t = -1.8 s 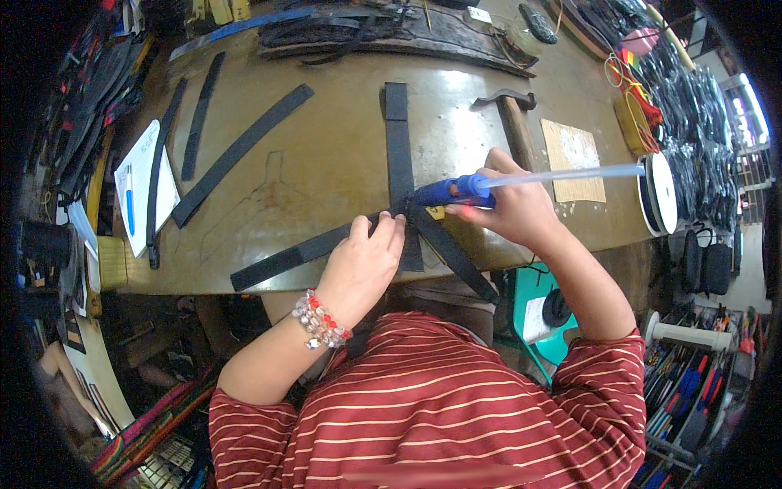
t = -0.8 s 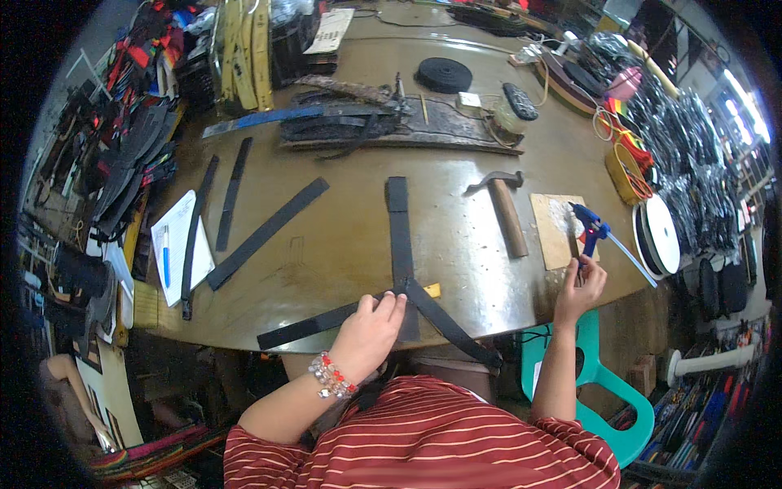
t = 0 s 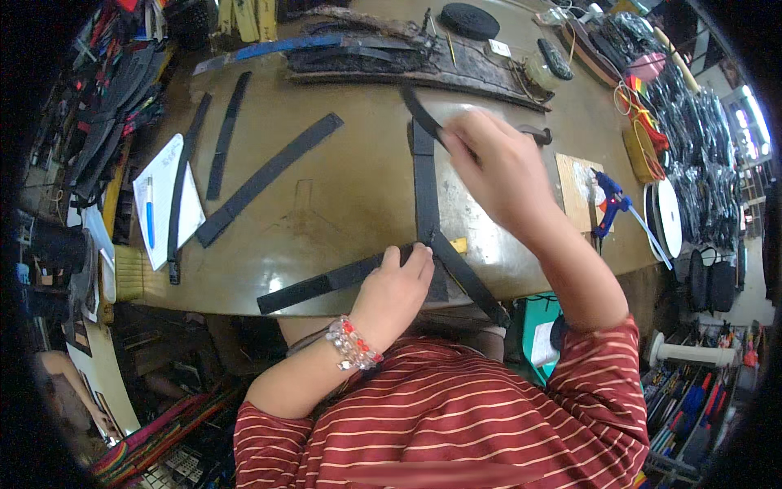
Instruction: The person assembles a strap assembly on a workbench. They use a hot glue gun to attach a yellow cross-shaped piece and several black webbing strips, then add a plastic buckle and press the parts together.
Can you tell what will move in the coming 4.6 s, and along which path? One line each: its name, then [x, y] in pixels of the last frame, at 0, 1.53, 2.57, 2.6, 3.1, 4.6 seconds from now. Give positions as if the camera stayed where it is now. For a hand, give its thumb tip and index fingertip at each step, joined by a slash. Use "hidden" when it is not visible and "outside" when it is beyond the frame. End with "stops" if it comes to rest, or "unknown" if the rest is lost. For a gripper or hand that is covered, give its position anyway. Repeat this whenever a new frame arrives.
blue hot glue gun: [612, 199] [612, 199] [618, 156] [622, 167] [613, 191] [473, 234]
left hand: [411, 283]/[424, 252] [401, 274]/[423, 236] [400, 266]/[421, 232] [400, 266]/[422, 232] [401, 270]/[408, 253] [402, 276]/[403, 255]
right hand: [452, 143]/[458, 139] [466, 276]/[474, 272] [597, 172]/[605, 179] [603, 170]/[610, 180] [602, 203]/[608, 193] [477, 245]/[494, 226]

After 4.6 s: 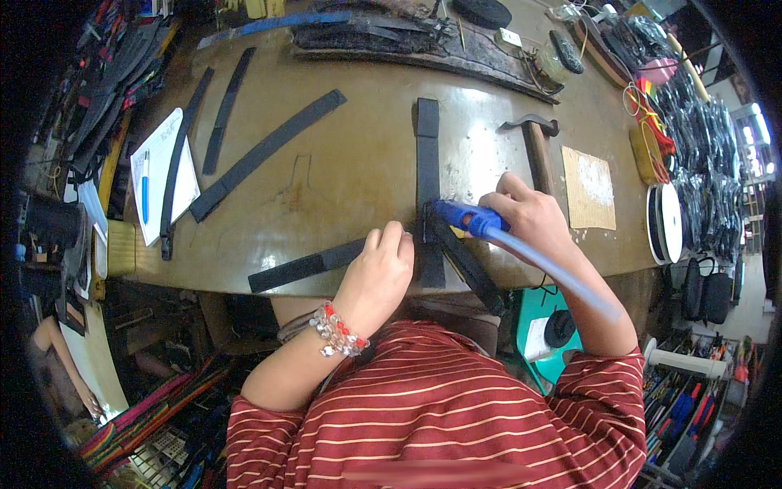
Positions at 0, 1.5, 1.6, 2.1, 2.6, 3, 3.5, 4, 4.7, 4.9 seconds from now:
blue hot glue gun: [474, 219] [608, 193] [612, 195] stops
wooden-handled hammer: [538, 152] [538, 152] [538, 152] [538, 152] [538, 152] [538, 152] [538, 152] [538, 152] [353, 206] [350, 218]
black Y-shaped strap assembly: [429, 225] [438, 227] [440, 227] [449, 233] [449, 224] [448, 218] [446, 218] [438, 229] [303, 215] [299, 216]
left hand: [398, 259]/[400, 237] [385, 262]/[397, 239] [390, 262]/[400, 237] [400, 277]/[424, 260] [418, 199]/[410, 196] [416, 198]/[412, 194] [415, 198]/[413, 189] [409, 251]/[420, 236] [276, 216]/[283, 201] [277, 213]/[285, 199]
right hand: [477, 232]/[496, 213] [593, 200]/[601, 205] [601, 212]/[615, 215] [441, 258]/[442, 241] [442, 262]/[439, 247] [443, 266]/[441, 251] [444, 259]/[436, 238] [485, 156]/[493, 129] [385, 240]/[356, 200] [380, 241]/[351, 208]

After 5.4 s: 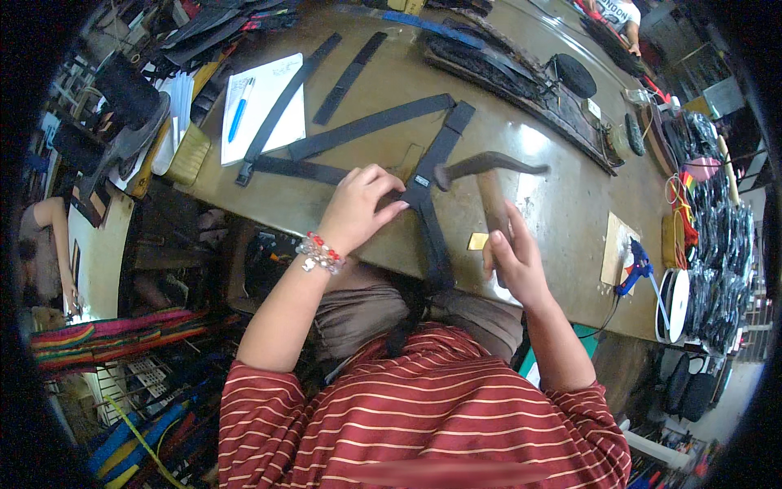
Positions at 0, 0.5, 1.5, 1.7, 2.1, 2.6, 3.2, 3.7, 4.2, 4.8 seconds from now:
wooden-handled hammer: [492, 202] [461, 199] [546, 189] [577, 211] [580, 226] [580, 226] [583, 198] [586, 212] stops
black Y-shaped strap assembly: [418, 191] [420, 203] [415, 193] [423, 207] [486, 79] [448, 37] [442, 40] stops
wide black webbing strip: [370, 122] [370, 122] [370, 122] [370, 122] [370, 122] [370, 122] [370, 122] [464, 187] [460, 179] [454, 180]
left hand: [400, 206]/[396, 190] [384, 202]/[395, 191] [414, 206]/[399, 190] [428, 223]/[411, 204] [562, 139]/[599, 55] [429, 39]/[423, 7] [499, 193]/[524, 160] [469, 210]/[481, 191] [459, 214]/[480, 194] [458, 218]/[484, 196]
right hand: [482, 236]/[487, 204] [468, 234]/[463, 190] [533, 213]/[545, 179] [570, 227]/[577, 205] [518, 333]/[483, 276] [577, 178]/[574, 171] [575, 197]/[579, 185] [522, 226]/[525, 203] [519, 202]/[513, 187] [505, 198]/[506, 191]

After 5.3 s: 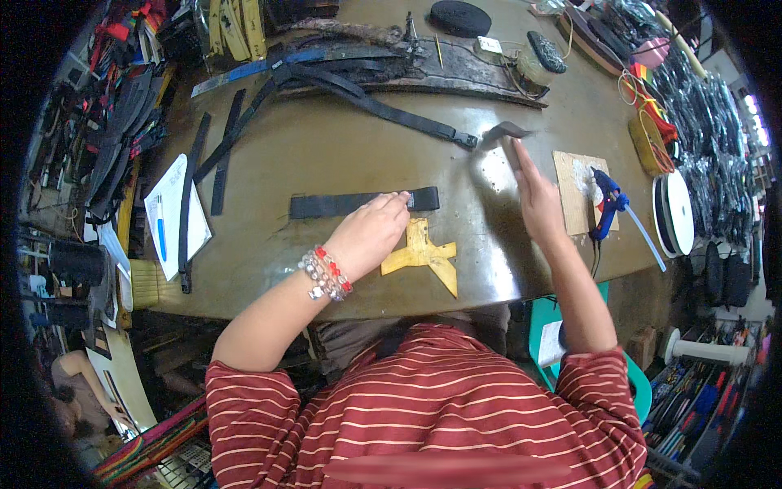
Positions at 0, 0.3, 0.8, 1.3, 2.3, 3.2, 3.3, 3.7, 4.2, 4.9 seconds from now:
blue hot glue gun: [608, 199] [608, 199] [608, 199] [620, 169] [625, 222] stops
wooden-handled hammer: [517, 159] [471, 201] [533, 157] [533, 180] stops
yellow cross-shaped piece: [419, 253] [419, 253] [419, 253] [428, 254] [435, 274] [390, 265] [390, 265] [390, 265] [394, 263] [421, 223]
wide black webbing strip: [364, 203] [363, 204] [338, 190] [341, 191] [341, 191] [332, 193] [366, 186] [425, 185] [429, 56] [431, 59]
left hand: [392, 226]/[404, 202] [389, 230]/[404, 207] [356, 201]/[367, 186] [407, 228]/[415, 219] [438, 282]/[442, 258] [353, 217]/[352, 194] [374, 209]/[381, 193] [519, 480]/[554, 457] [374, 285]/[378, 264] [405, 250]/[397, 235]
right hand: [514, 175]/[514, 139] [477, 227]/[479, 186] [533, 184]/[536, 164] [610, 175]/[621, 187] [513, 242]/[515, 229] [401, 223]/[388, 215] [422, 236]/[410, 226] [453, 208]/[458, 192] [442, 41]/[458, 34] [444, 35]/[461, 30]

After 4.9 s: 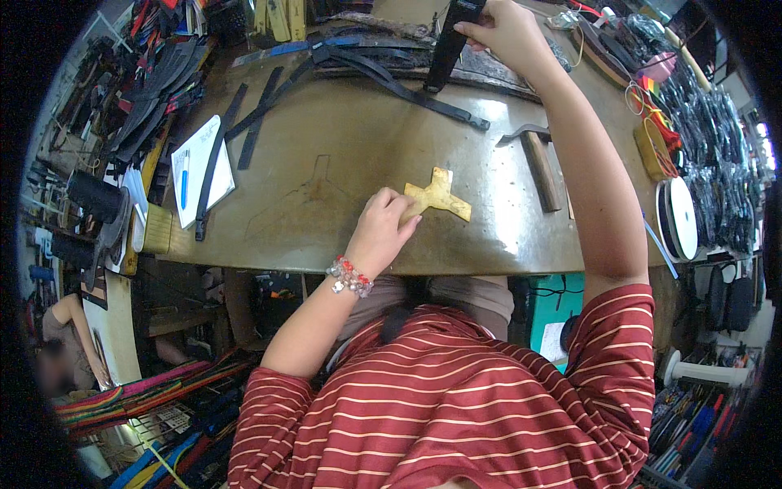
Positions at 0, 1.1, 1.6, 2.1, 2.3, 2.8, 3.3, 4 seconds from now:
blue hot glue gun: [626, 212] [626, 212] [626, 212] [626, 212] [626, 212] [616, 177] [487, 204] [490, 195]
yellow cross-shaped piece: [434, 198] [420, 207] [418, 209] [417, 211] [427, 207] stops
wide black webbing strip: [451, 45] [441, 159] [438, 159] [439, 156] [439, 166] stops
left hand: [416, 220]/[410, 205] [416, 232]/[415, 214] [414, 232]/[412, 214] [419, 185]/[435, 178] [417, 188]/[431, 184] [417, 188]/[442, 181] [419, 182]/[444, 166] [419, 182]/[443, 171]
right hand: [463, 28]/[477, 26] [455, 225]/[443, 213] [453, 229]/[441, 212] [446, 223]/[439, 211] [554, 226]/[576, 217] [607, 191]/[623, 188] [482, 223]/[501, 207] [486, 220]/[505, 207]

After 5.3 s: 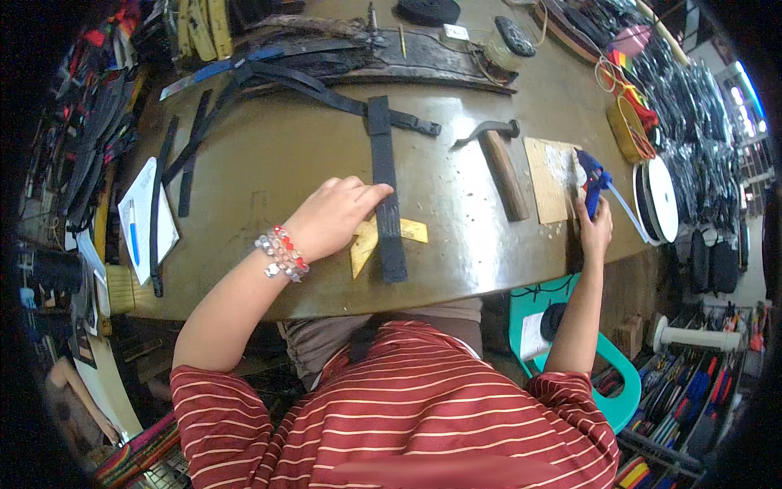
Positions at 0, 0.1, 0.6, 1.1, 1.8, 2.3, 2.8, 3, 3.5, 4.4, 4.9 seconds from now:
narrow black strap with buckle: [156, 205] [156, 205] [156, 205] [156, 205] [156, 193] [140, 132] [300, 187] [281, 197] [264, 218] [350, 267] [356, 259]
left hand: [356, 210]/[385, 192] [355, 209]/[385, 191] [355, 209]/[385, 190] [361, 208]/[389, 190] [169, 228]/[161, 221] [128, 103]/[142, 92] [245, 230]/[239, 232] [218, 191]/[211, 190] [328, 174]/[314, 168] [357, 240]/[350, 244] [360, 239]/[349, 243]
right hand: [576, 198]/[594, 196] [578, 195]/[592, 195] [578, 200]/[585, 206] [530, 218]/[530, 202] [427, 199]/[404, 190] [423, 198]/[400, 187] stops

